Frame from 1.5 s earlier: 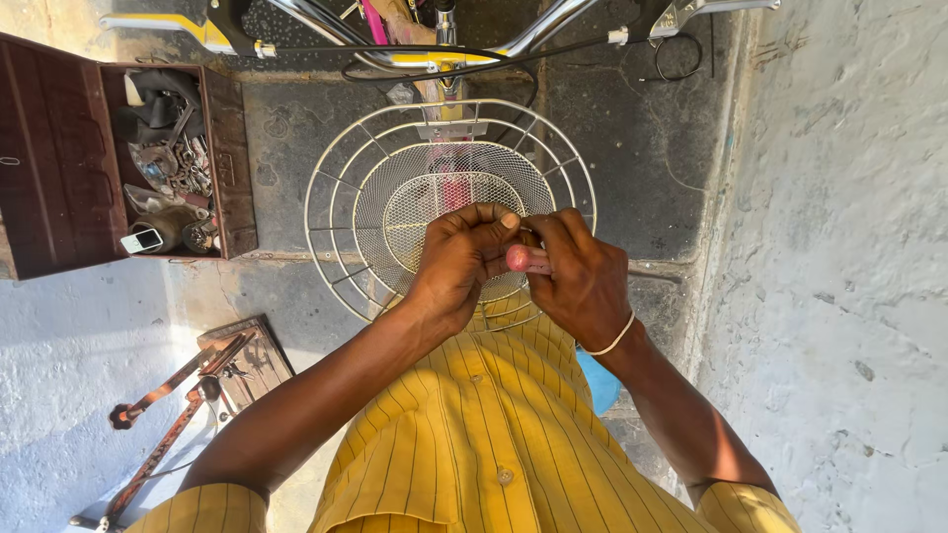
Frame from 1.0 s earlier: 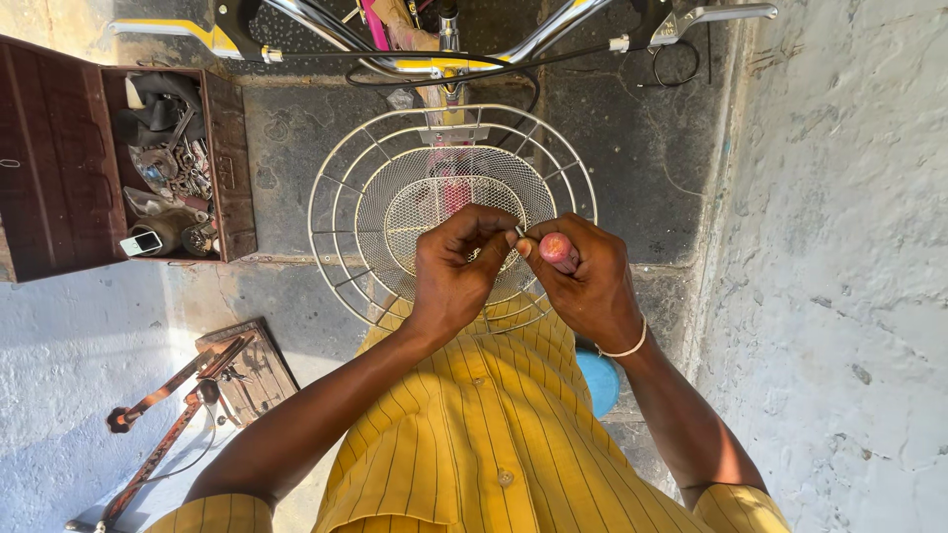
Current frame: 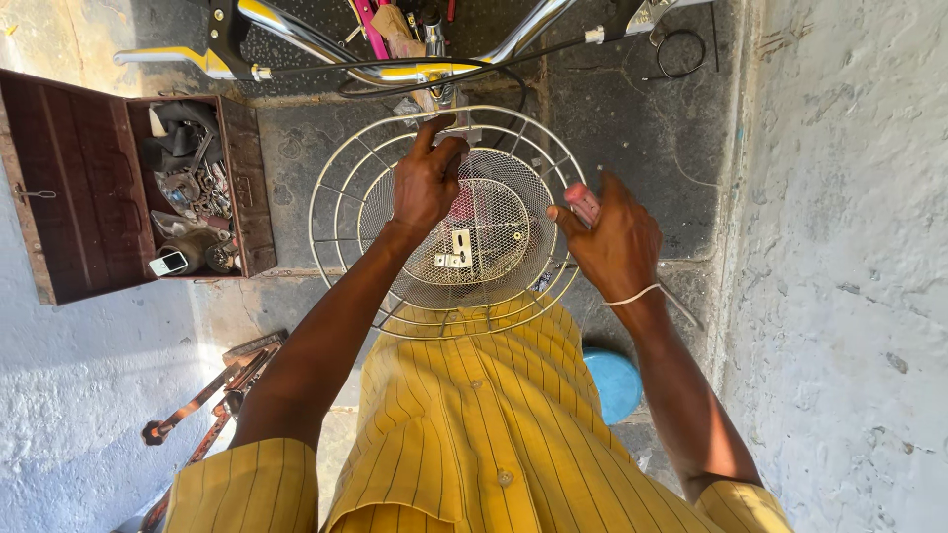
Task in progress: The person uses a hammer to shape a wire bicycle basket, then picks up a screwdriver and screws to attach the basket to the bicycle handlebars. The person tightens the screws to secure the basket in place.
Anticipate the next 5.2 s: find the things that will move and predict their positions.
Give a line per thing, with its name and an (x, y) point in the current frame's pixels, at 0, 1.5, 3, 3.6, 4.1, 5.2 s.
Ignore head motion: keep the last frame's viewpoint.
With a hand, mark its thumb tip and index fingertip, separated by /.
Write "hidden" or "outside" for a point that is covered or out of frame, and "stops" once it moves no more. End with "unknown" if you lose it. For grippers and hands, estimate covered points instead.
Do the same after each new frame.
red-handled screwdriver: (592, 216) (688, 218) (697, 241) (747, 216) (738, 219) (643, 256)
left hand: (456, 155)/(463, 150) (499, 232)/(503, 218) (494, 246)/(510, 226) (464, 255)/(464, 246) (460, 251)/(470, 242) (583, 221)/(584, 212)
right hand: (555, 207)/(594, 180) (649, 199)/(653, 202) (655, 203)/(664, 211) (717, 202)/(749, 201) (719, 218)/(736, 209) (638, 264)/(649, 231)

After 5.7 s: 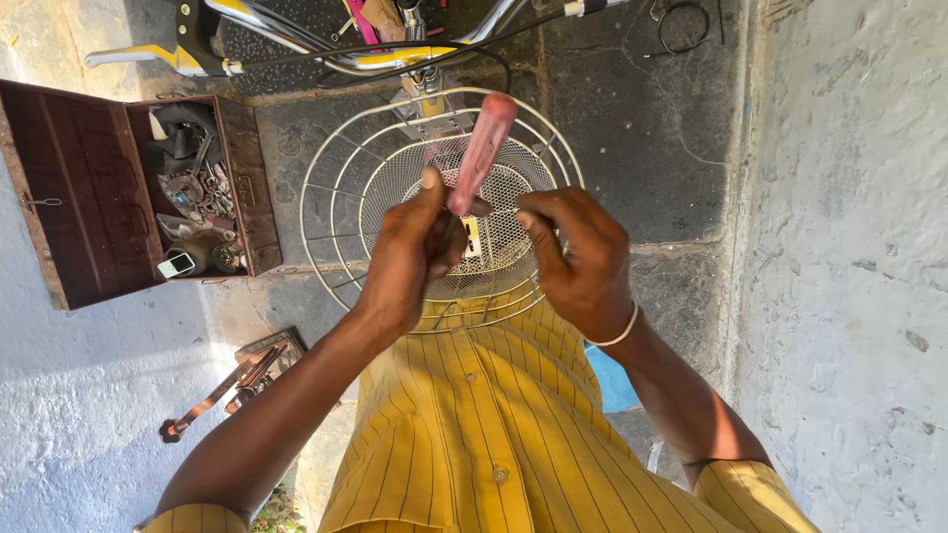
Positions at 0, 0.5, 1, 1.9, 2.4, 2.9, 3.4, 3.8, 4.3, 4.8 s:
red-handled screwdriver: (467, 190) (406, 191) (433, 164) (436, 165) (436, 161) (440, 158) (323, 271) (344, 220) (353, 212) (348, 218)
wire bicycle basket: (443, 210) (451, 211) (466, 224) (478, 223) (479, 219) (476, 216) (462, 206) (462, 203) stops
bicycle with chrome and yellow handlebars: (412, 58) (412, 58) (412, 58) (412, 58) (412, 58) (412, 58) (430, 44) (428, 41) (435, 32) (435, 32)
left hand: (428, 180)/(479, 216) (457, 158)/(430, 112) (470, 126)/(451, 127) (484, 132)/(465, 129) (480, 127)/(465, 120) (482, 121)/(462, 116) (312, 217)/(315, 230) (326, 191)/(335, 221) (339, 183)/(349, 213) (330, 189)/(339, 218)
right hand: (520, 214)/(520, 205) (576, 66)/(572, 65) (479, 57)/(471, 62) (490, 105)/(491, 83) (500, 63)/(496, 82) (543, 7)/(526, 28) (599, 159)/(593, 163) (601, 154)/(600, 182) (616, 143)/(623, 164) (614, 145)/(627, 161)

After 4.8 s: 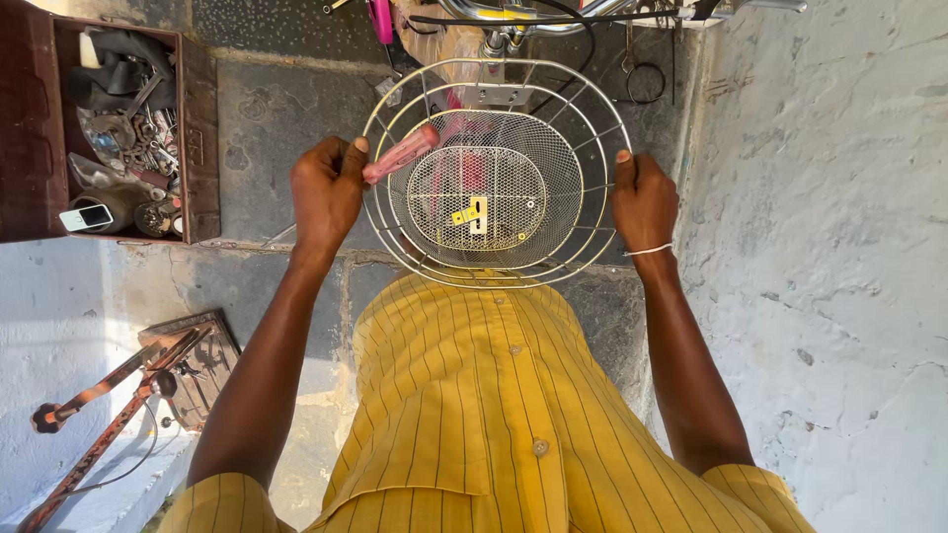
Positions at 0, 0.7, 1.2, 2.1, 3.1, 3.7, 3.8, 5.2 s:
red-handled screwdriver: (370, 173) (722, 237) (671, 176) (565, 192) (550, 173) (569, 215) (571, 216) (539, 216)
bicycle with chrome and yellow handlebars: (501, 13) (496, 37) stops
left hand: (361, 140)/(359, 172) (379, 78)/(379, 65) (462, 83)/(501, 50) (413, 128)/(396, 84) (506, 301)/(479, 303) (513, 112)/(521, 72) (507, 109)/(519, 77) (500, 119)/(517, 78)
right hand: (625, 150)/(627, 168) (643, 258)/(656, 267) (624, 207)/(620, 221) (573, 237)/(584, 210) (561, 214)/(562, 184) (579, 262)/(590, 247) (579, 265)/(589, 252) (554, 249)/(534, 243)

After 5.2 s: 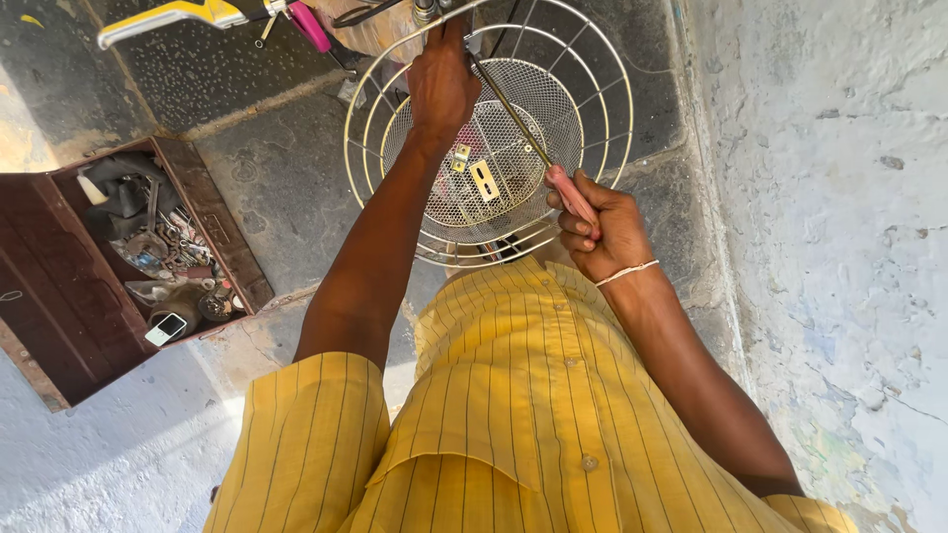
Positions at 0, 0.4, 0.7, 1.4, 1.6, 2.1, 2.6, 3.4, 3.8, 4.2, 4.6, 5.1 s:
red-handled screwdriver: (539, 152) (529, 155) (530, 149) (532, 148) (530, 144) (530, 149) (528, 149) (539, 149) (528, 153) (515, 156) (506, 156) (499, 162)
left hand: (460, 70)/(457, 19) (465, 69)/(459, 8) (474, 56)/(461, 15) (473, 66)/(462, 28) (466, 77)/(456, 18) (465, 58)/(462, 27) (467, 59)/(463, 17) (461, 77)/(457, 20) (437, 75)/(423, 29) (438, 71)/(418, 22) (444, 71)/(428, 27) (437, 67)/(426, 22)
right hand: (568, 179)/(546, 181) (540, 190)/(546, 196) (546, 192)/(553, 175) (544, 184)/(549, 170) (547, 179)/(554, 171) (546, 177)/(544, 173) (537, 190)/(549, 173) (559, 181)/(551, 178) (545, 207)/(556, 185) (543, 211)/(544, 183) (535, 220)/(535, 181) (515, 196)/(513, 192)

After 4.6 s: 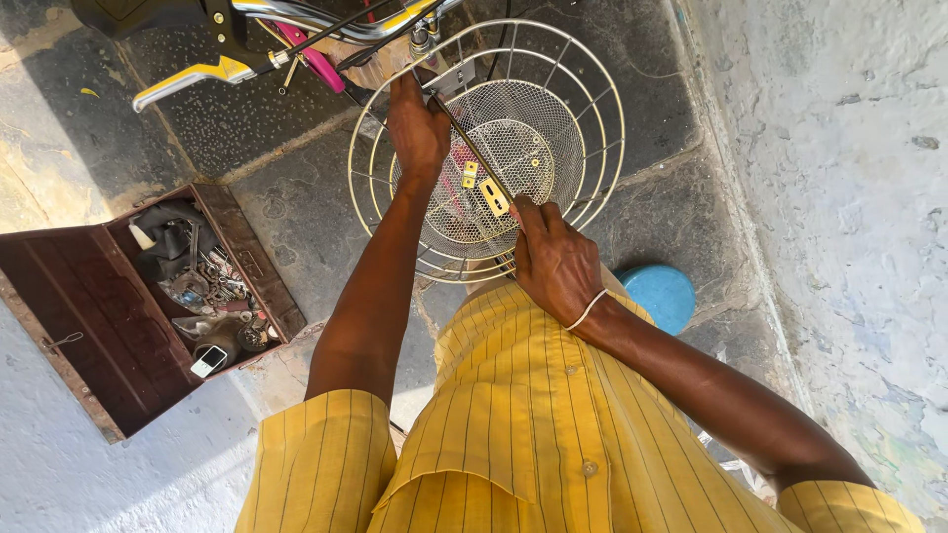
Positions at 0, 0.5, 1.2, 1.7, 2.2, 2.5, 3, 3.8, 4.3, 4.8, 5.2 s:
red-handled screwdriver: (493, 178) (486, 184) (480, 181) (485, 181) (489, 189) (527, 182) hidden hidden (854, 316) stops
wire bicycle basket: (486, 154) (484, 153) (485, 152) (484, 152) (487, 152) (482, 151) (503, 117) (516, 119) (507, 111) (502, 105) (500, 101)
left hand: (433, 104)/(415, 66) (427, 101)/(413, 61) (432, 105)/(417, 58) (436, 100)/(414, 56) (431, 106)/(423, 62) (435, 106)/(413, 63) (343, 169)/(350, 165) (563, 212)/(496, 224) (552, 216)/(487, 241) (533, 199)/(475, 236) (527, 191)/(475, 214)
right hand: (523, 237)/(520, 200) (500, 215)/(501, 212) (492, 212)/(494, 220) (496, 226)/(517, 212) (506, 205)/(498, 213) (553, 204)/(547, 210) (619, 430)/(579, 445) (653, 398)/(618, 406) (543, 80)/(526, 85) (534, 120)/(524, 132) (541, 81)/(540, 75)

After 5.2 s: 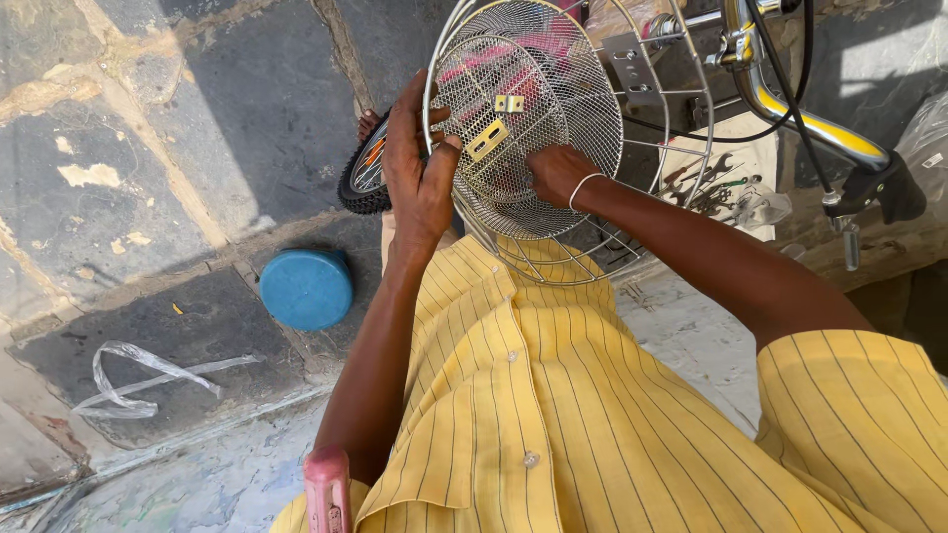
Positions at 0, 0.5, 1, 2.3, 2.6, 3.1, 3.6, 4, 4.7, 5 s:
small metal clamp plates: (510, 104) (510, 104) (510, 104) (510, 104) (510, 104) (510, 104) (481, 94) (465, 90) (391, 40) outside
small screw: hidden hidden hidden (682, 295) (646, 258) (616, 186) (611, 176) (629, 219) hidden hidden
left hand: (448, 150)/(424, 78) (451, 141)/(432, 83) (445, 136)/(423, 85) (479, 180)/(500, 155) (533, 169)/(534, 164) (613, 181)/(617, 174) (520, 86)/(529, 83) (453, 99)/(466, 69) (511, 118)/(527, 91) (354, 30)/outside
right hand: (541, 179)/(546, 178) (522, 185)/(522, 185) (516, 183)/(518, 183) (687, 299)/(683, 292) (650, 268)/(647, 252) (623, 196)/(622, 186) (612, 177)/(614, 175) (629, 227)/(629, 210) (623, 232)/(622, 216) (614, 200)/(612, 186)

